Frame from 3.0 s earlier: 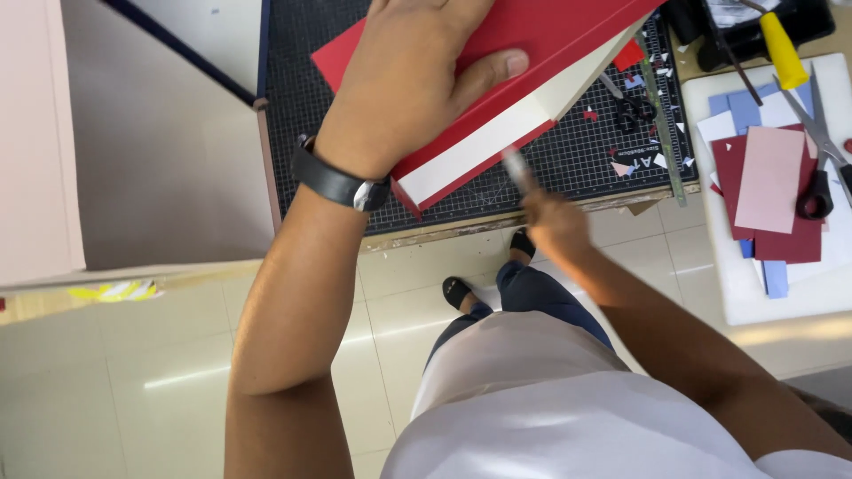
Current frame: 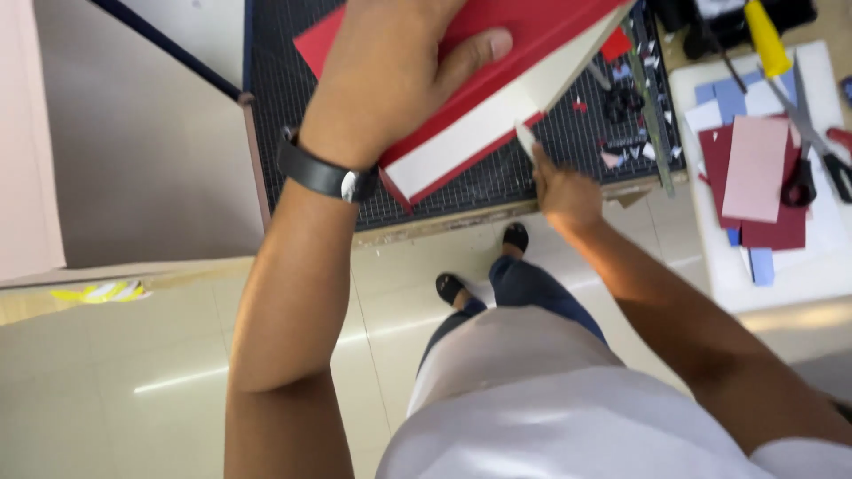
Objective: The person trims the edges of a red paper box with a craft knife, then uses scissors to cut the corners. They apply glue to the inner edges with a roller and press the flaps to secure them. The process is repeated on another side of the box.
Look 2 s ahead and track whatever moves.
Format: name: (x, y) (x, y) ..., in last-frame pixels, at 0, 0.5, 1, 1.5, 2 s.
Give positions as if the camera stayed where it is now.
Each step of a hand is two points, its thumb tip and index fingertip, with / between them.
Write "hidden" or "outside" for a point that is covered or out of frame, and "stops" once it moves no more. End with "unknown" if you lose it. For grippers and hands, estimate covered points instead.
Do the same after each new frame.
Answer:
white bone folder: (527, 142) (543, 135) (506, 156) (524, 145) (538, 133)
right hand: (537, 174)/(536, 145) (550, 163)/(552, 139) (519, 176)/(518, 157) (531, 169)/(530, 146) (534, 161)/(538, 137)

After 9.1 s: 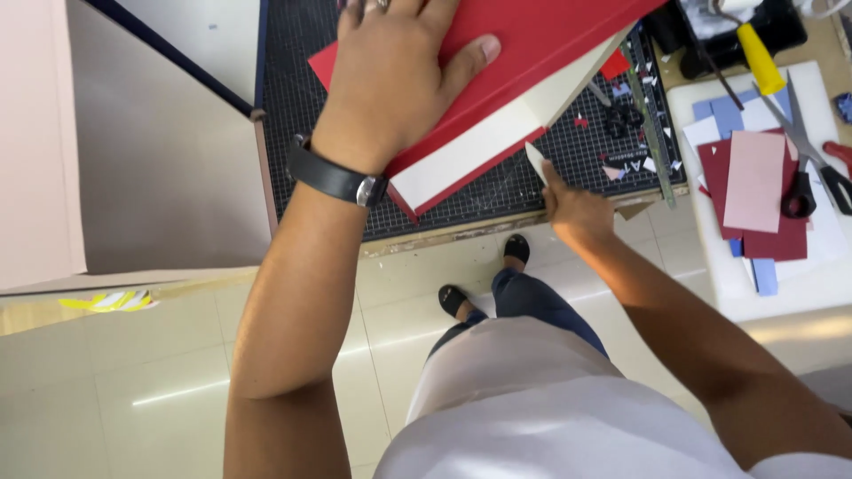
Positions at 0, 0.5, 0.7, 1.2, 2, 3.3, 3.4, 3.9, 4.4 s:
red paper box with white interior: (490, 82) (496, 86) (498, 88) (468, 86) (424, 126) (424, 134) (427, 124) (444, 99) (449, 96)
white bone folder: (537, 162) (543, 152) (530, 161) (507, 190) (550, 122) (582, 129) (616, 84) (561, 196) (556, 120)
right hand: (546, 189)/(549, 159) (540, 178)/(549, 151) (534, 184)/(537, 158) (526, 218)/(514, 186) (577, 135)/(565, 126) (614, 153)/(592, 140) (639, 116)/(622, 93) (573, 184)/(551, 166) (566, 119)/(552, 102)

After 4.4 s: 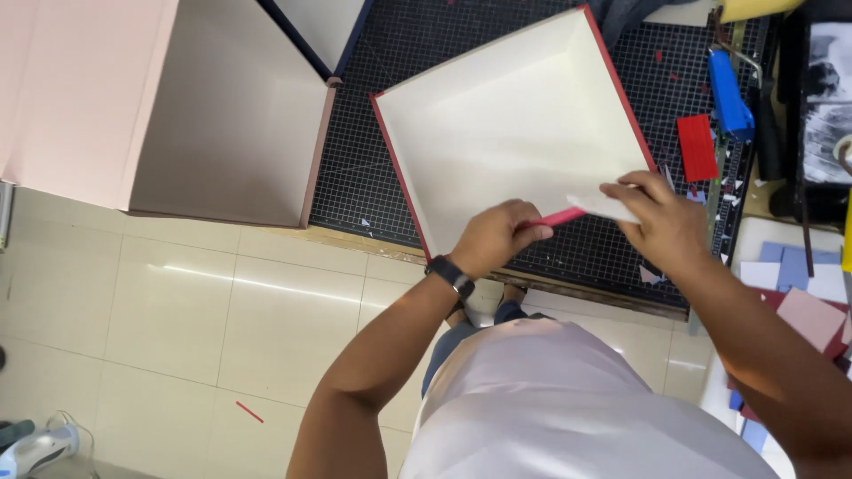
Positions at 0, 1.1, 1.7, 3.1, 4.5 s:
red paper box with white interior: (506, 146) (453, 179) (484, 159) (487, 167) (481, 142)
white bone folder: (603, 206) (578, 151) (712, 85) (636, 239) (712, 299)
left hand: (551, 229)/(538, 232) (514, 83)/(435, 88) (621, 182)/(602, 137) (619, 199)/(603, 159) (618, 189)/(603, 193)
right hand: (614, 209)/(607, 189) (549, 173)/(572, 153) (628, 137)/(646, 110) (626, 265)/(614, 248) (656, 267)/(651, 247)

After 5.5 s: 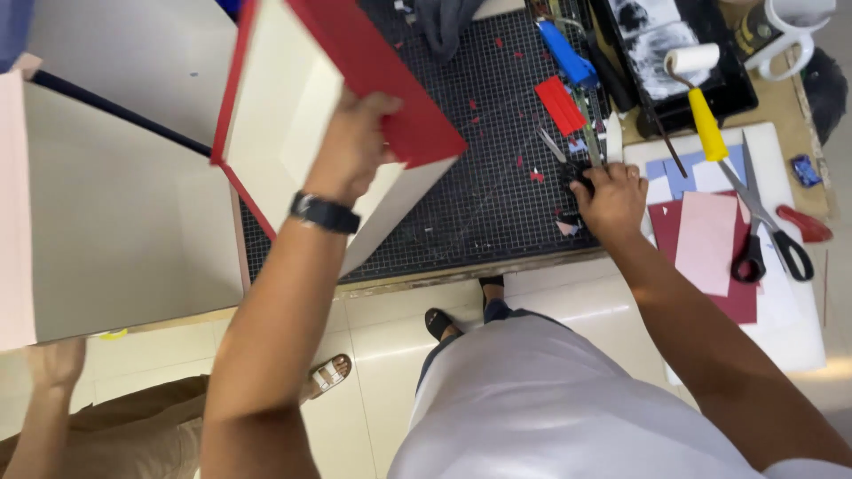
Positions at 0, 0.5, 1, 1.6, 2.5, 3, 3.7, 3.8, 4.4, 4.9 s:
red paper box with white interior: (333, 120) (302, 130) (308, 119) (348, 159) (354, 174) (354, 179) (357, 187) (357, 189) (351, 176) (332, 139)
small black-handled scissors: (567, 164) (564, 159) (526, 180) (533, 234) (543, 244) (542, 251) (561, 251) (571, 236) (497, 48) (473, 8)
left hand: (394, 107)/(388, 86) (371, 113)/(341, 103) (413, 103)/(403, 83) (474, 157)/(457, 127) (471, 166)/(453, 142) (478, 173)/(450, 146) (485, 185)/(455, 155) (485, 186)/(454, 156) (475, 171)/(452, 138) (471, 141)/(429, 98)
right hand: (575, 181)/(588, 170) (574, 175)/(585, 160) (509, 218)/(511, 216) (520, 268)/(510, 267) (526, 277)/(531, 287) (529, 283)/(536, 295) (543, 282)/(547, 300) (547, 269)/(548, 285) (473, 98)/(523, 47) (449, 57)/(479, 25)

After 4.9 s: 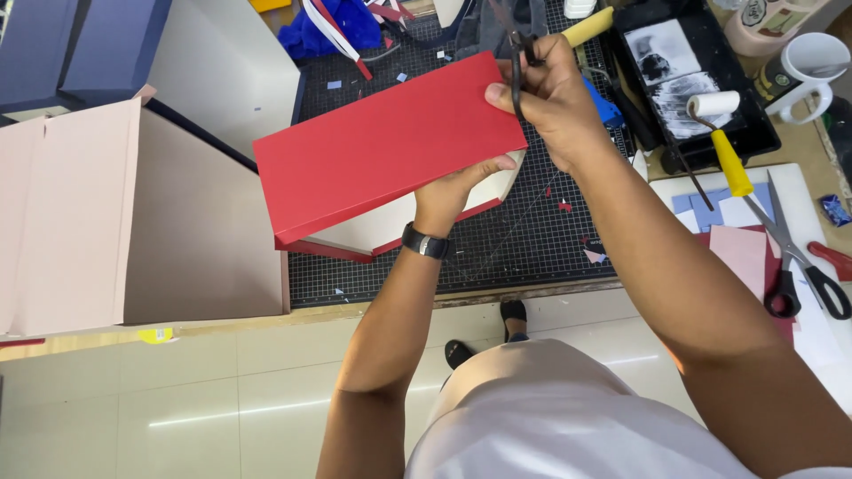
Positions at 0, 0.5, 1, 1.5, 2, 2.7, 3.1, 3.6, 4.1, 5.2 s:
red paper box with white interior: (390, 157) (398, 158) (399, 157) (393, 180) (382, 187) (386, 189) (389, 191) (390, 194) (379, 204) (392, 195)
small black-handled scissors: (515, 53) (524, 51) (531, 22) (477, 274) (393, 295) (394, 292) (397, 294) (395, 292) (403, 200) (407, 194)
left hand: (510, 161)/(474, 125) (497, 259)/(491, 201) (315, 232)/(301, 207) (341, 247)/(324, 223) (338, 260)/(320, 230) (337, 262)/(326, 231) (339, 262)/(329, 234) (336, 263)/(327, 234) (325, 270)/(322, 246) (298, 282)/(314, 266)
right hand: (494, 91)/(520, 67) (500, 88)/(527, 62) (513, 47)/(542, 20) (465, 301)/(469, 294) (386, 326)/(402, 337) (389, 322)/(403, 342) (397, 319)/(406, 342) (394, 321)/(416, 345) (377, 259)/(386, 193) (383, 245)/(393, 199)

